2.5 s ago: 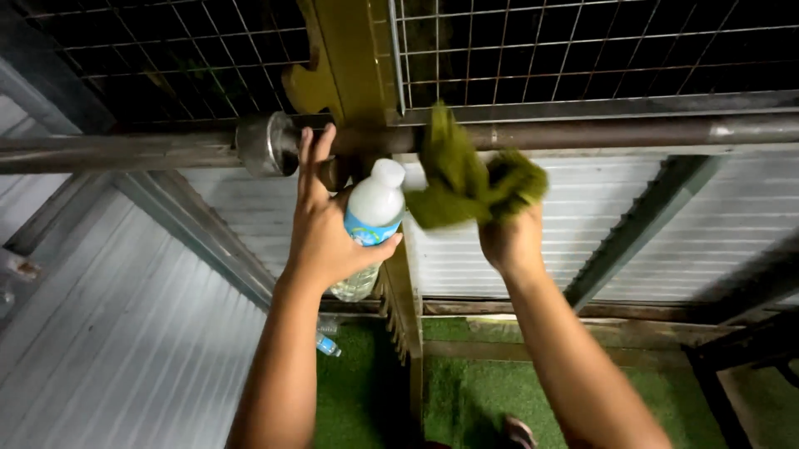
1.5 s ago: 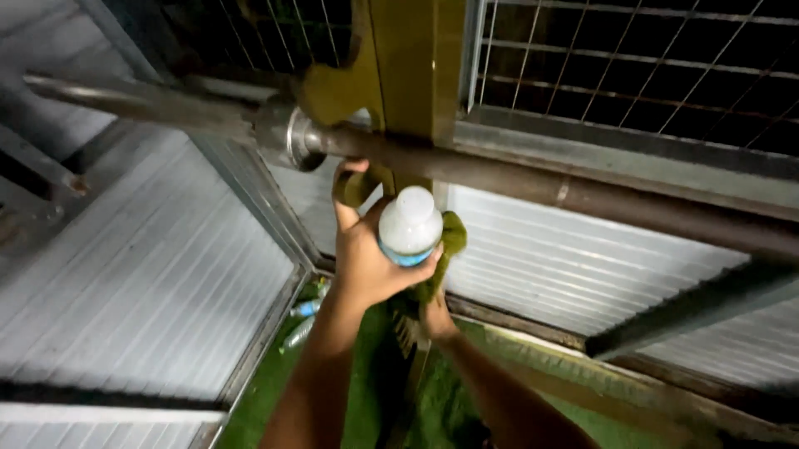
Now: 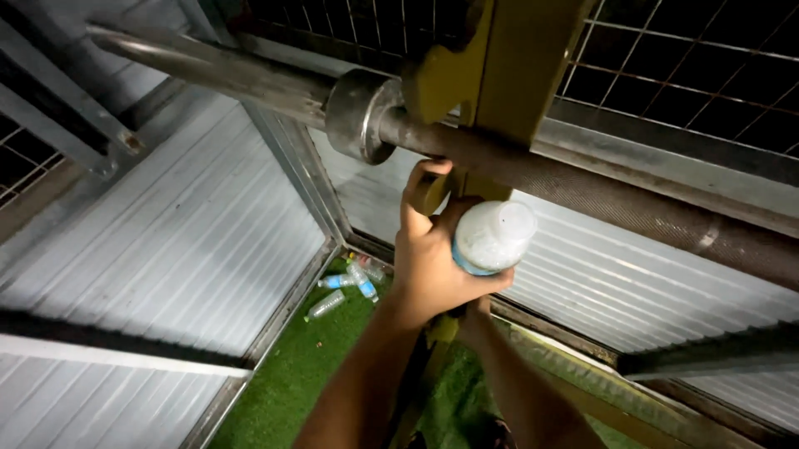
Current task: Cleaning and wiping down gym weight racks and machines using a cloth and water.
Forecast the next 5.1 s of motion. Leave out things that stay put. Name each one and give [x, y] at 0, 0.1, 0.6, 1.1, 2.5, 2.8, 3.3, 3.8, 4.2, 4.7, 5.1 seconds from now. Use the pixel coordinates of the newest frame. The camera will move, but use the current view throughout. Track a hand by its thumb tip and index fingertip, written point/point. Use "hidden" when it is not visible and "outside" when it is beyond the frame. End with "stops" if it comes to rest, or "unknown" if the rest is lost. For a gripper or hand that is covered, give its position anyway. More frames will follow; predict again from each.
clear water bottle with blue label: [489, 242] [490, 239] [487, 239] [484, 251] outside outside outside outside outside outside outside
olive green cloth: [442, 328] [444, 327] [533, 270] outside hidden hidden hidden hidden outside outside outside
left hand: [507, 264]/[490, 208] [506, 262]/[487, 206] [513, 262]/[482, 201] [514, 276]/[491, 211] outside outside outside outside outside outside outside
right hand: [473, 259]/[483, 259] [473, 269]/[456, 264] [572, 265]/[553, 248] [767, 330]/[767, 325] unknown

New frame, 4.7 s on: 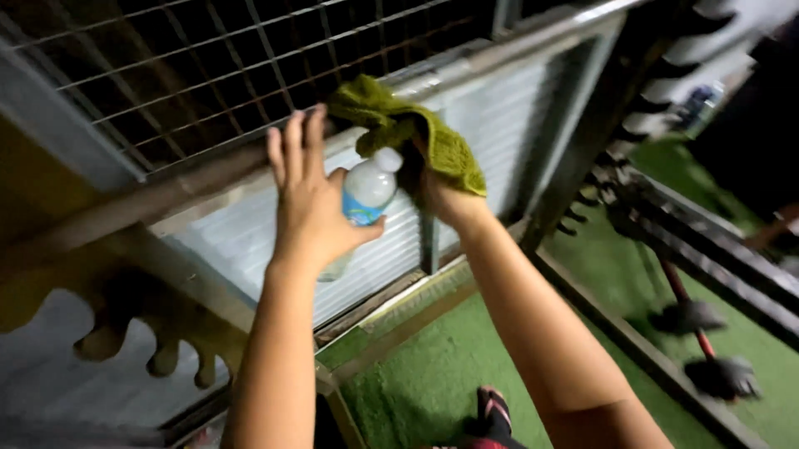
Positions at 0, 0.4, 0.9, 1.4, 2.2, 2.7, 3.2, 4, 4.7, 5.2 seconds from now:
clear water bottle with blue label: [367, 195] [416, 285] [488, 322] [654, 259] [684, 12] [660, 29] [663, 30] [688, 13] [691, 16] [695, 10]
olive green cloth: [412, 131] [472, 274] [517, 342] [714, 246] outside outside outside [710, 24] [719, 20] [664, 113]
left hand: [383, 220]/[351, 182] [431, 311]/[414, 258] [484, 349]/[466, 317] [648, 283]/[641, 244] [701, 31]/outside [654, 48]/[634, 3] [659, 51]/[637, 9] [665, 39]/outside [673, 42]/outside [686, 32]/outside
right hand: [412, 146]/[398, 128] [505, 217]/[465, 203] [523, 283]/[501, 280] [724, 225]/[699, 220] outside outside outside [698, 79]/[684, 80] [649, 47]/[660, 21] [610, 128]/[618, 102]

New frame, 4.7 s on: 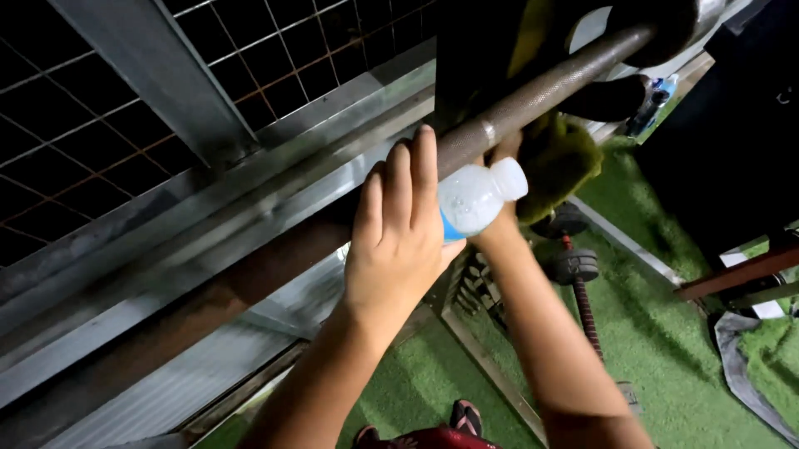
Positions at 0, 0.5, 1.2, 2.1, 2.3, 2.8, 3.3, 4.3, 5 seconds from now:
clear water bottle with blue label: [467, 205] [469, 198] [470, 204] [471, 187] [476, 190] [474, 197] [471, 204] [460, 208] [523, 154]
olive green cloth: [556, 165] [520, 243] [498, 270] [526, 207] [542, 197] [518, 254] [541, 230] [590, 179] [542, 215]
left hand: [453, 231]/[410, 144] [469, 221]/[408, 145] [466, 228]/[407, 164] [472, 211]/[417, 161] [479, 215]/[417, 152] [464, 217]/[412, 135] [457, 215]/[405, 137] [456, 234]/[400, 150] [504, 201]/[467, 115]
right hand: [449, 197]/[467, 151] [449, 258]/[459, 221] [444, 263]/[462, 230] [504, 257]/[526, 211] [508, 239]/[530, 200] [516, 185]/[527, 168] [498, 213]/[504, 188] [549, 144]/[563, 134] [526, 150]/[538, 131]

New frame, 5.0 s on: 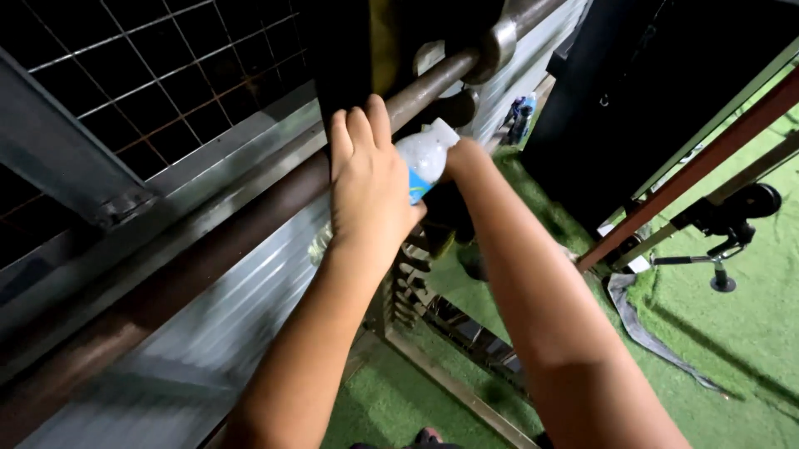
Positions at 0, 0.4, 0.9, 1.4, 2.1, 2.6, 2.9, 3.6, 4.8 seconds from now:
clear water bottle with blue label: [419, 165] [428, 165] [431, 168] [419, 165] [426, 167] [431, 165] [429, 166] [425, 156] [448, 262]
olive green cloth: [452, 218] [489, 181] [565, 105] [447, 97] [461, 105] [505, 30] [513, 28] [499, 76] [507, 245]
left hand: [413, 207]/[366, 139] [422, 199]/[377, 135] [415, 198]/[379, 126] [391, 164]/[372, 134] [393, 164]/[374, 125] [394, 169]/[382, 121] [407, 175]/[395, 130] [392, 164]/[370, 124] [445, 293]/[427, 242]
right hand: [426, 165]/[433, 149] [428, 170]/[431, 153] [530, 114]/[547, 84] [477, 118]/[485, 98] [469, 117]/[492, 88] [484, 75]/outside [447, 38]/[478, 1] [476, 10]/[488, 11] [527, 241]/[510, 227]

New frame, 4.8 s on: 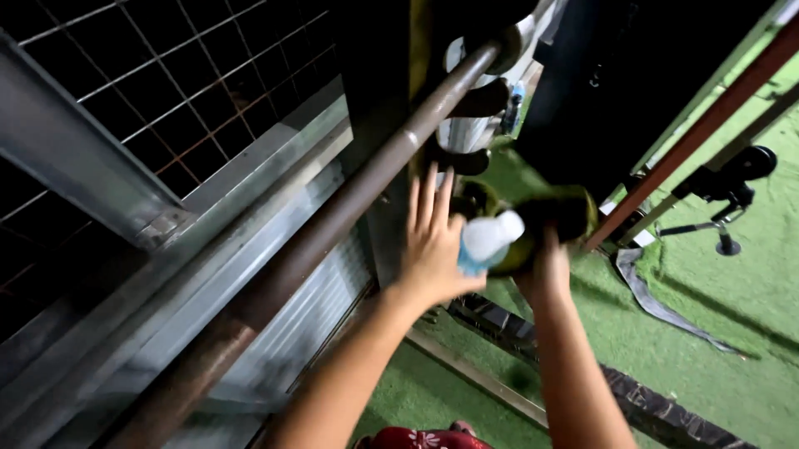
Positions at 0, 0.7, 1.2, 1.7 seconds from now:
clear water bottle with blue label: [481, 246] [434, 307] [412, 309] [401, 324]
olive green cloth: [531, 224] [463, 291] [466, 213] [464, 259]
left hand: [481, 276]/[457, 229] [430, 339]/[416, 299] [415, 336]/[396, 304] [406, 350]/[394, 307]
right hand: [551, 219]/[531, 207] [490, 264]/[467, 258] [452, 222]/[465, 191] [457, 200]/[463, 203]

